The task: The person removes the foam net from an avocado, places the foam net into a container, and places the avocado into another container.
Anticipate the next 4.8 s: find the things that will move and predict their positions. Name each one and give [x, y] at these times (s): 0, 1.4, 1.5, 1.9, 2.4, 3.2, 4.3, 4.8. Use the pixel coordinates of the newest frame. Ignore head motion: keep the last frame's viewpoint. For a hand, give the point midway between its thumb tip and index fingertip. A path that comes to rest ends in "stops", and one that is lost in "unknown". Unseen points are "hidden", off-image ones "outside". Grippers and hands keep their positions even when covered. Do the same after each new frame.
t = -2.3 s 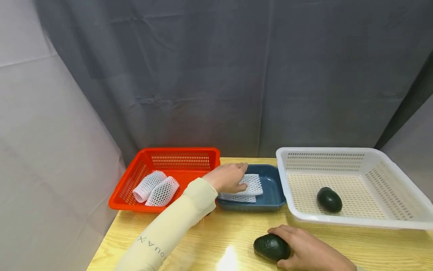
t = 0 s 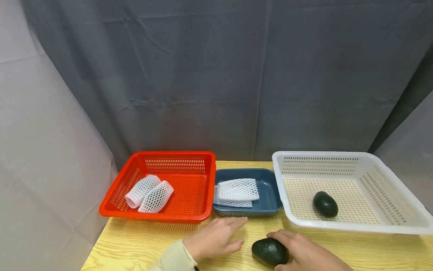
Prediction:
dark green avocado: [269, 251] [275, 234] [276, 230] [289, 212] [300, 198] [312, 191] [303, 197] [301, 199]
left hand: [251, 227] [263, 215] [263, 213] [271, 203] [280, 192] [289, 186] [295, 185] unknown
right hand: [275, 250] [280, 232] [281, 228] [292, 212] [301, 199] [314, 192] [307, 201] [304, 202]

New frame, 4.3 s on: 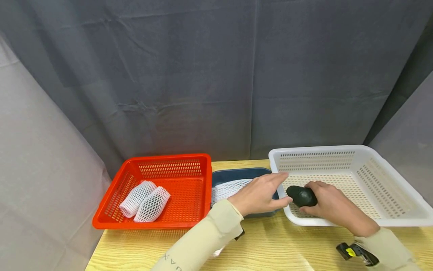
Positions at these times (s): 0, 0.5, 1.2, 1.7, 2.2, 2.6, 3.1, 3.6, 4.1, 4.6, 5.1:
dark green avocado: [302, 196] [300, 197] [299, 202] [299, 205] [303, 207] [304, 211] stops
right hand: [306, 198] [303, 200] [303, 205] [305, 206] [309, 205] [309, 200] [301, 188] [289, 186] [274, 181] [259, 182] [244, 183]

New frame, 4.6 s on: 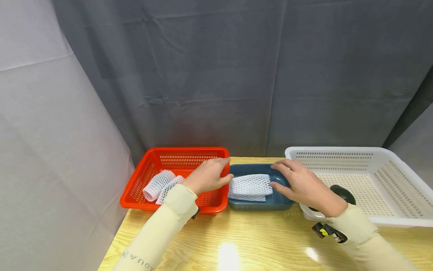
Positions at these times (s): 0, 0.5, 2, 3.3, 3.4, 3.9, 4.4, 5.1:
dark green avocado: [168, 189] hidden [179, 188] [184, 187] [184, 187] [193, 179] [204, 174] [227, 170]
white foam net sleeve: [168, 189] hidden [181, 188] [185, 187] [186, 186] [194, 179] [206, 174] [228, 170]
left hand: [237, 167] [222, 169] [189, 183] [193, 186] [193, 185] [203, 177] [215, 172] [237, 170]
right hand: [276, 175] [261, 175] [236, 179] [225, 181] [226, 181] [232, 178] [242, 175] [261, 175]

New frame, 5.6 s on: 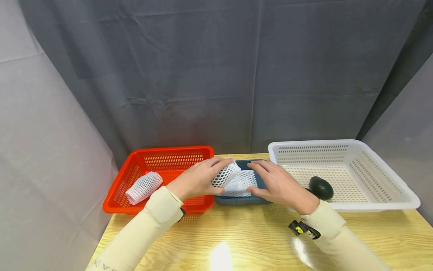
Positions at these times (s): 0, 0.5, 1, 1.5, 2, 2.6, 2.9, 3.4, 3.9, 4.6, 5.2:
dark green avocado: [223, 177] [228, 187] [234, 203] [238, 219] [237, 230] [237, 237] stops
white foam net sleeve: [225, 176] [230, 187] [236, 203] [240, 218] [239, 230] [239, 236] stops
left hand: [234, 174] [240, 185] [244, 200] [250, 216] [249, 228] [250, 234] [250, 234] [249, 235] [248, 233] [243, 229] [244, 230]
right hand: [253, 176] [260, 184] [259, 194] [260, 206] [260, 216] [259, 222] [260, 223] [260, 225] [259, 226] [256, 226] [252, 227]

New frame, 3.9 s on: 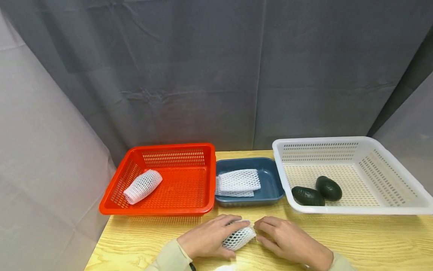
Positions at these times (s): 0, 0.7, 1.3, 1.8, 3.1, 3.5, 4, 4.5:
left hand: [249, 236] [244, 232] [245, 233] [243, 232] [236, 227] stops
right hand: [261, 229] [258, 229] [253, 230] [250, 231] [239, 230] [241, 230] [242, 231] [247, 231]

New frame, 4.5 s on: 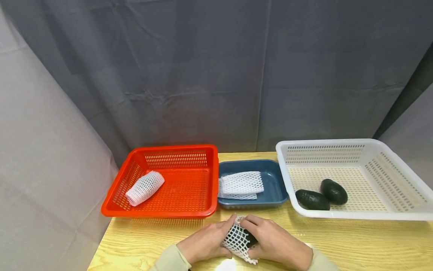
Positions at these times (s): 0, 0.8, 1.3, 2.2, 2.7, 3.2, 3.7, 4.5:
dark green avocado: [246, 238] [262, 233] [265, 233] [267, 240] stops
white foam net sleeve: [236, 240] [240, 239] [239, 236] [240, 230] [245, 219] [254, 200] [250, 174] [251, 166]
left hand: [240, 231] [242, 232] [240, 229] [239, 221] [243, 212] [251, 194] [248, 171] [249, 164]
right hand: [250, 235] [263, 230] [268, 231] [269, 237] stops

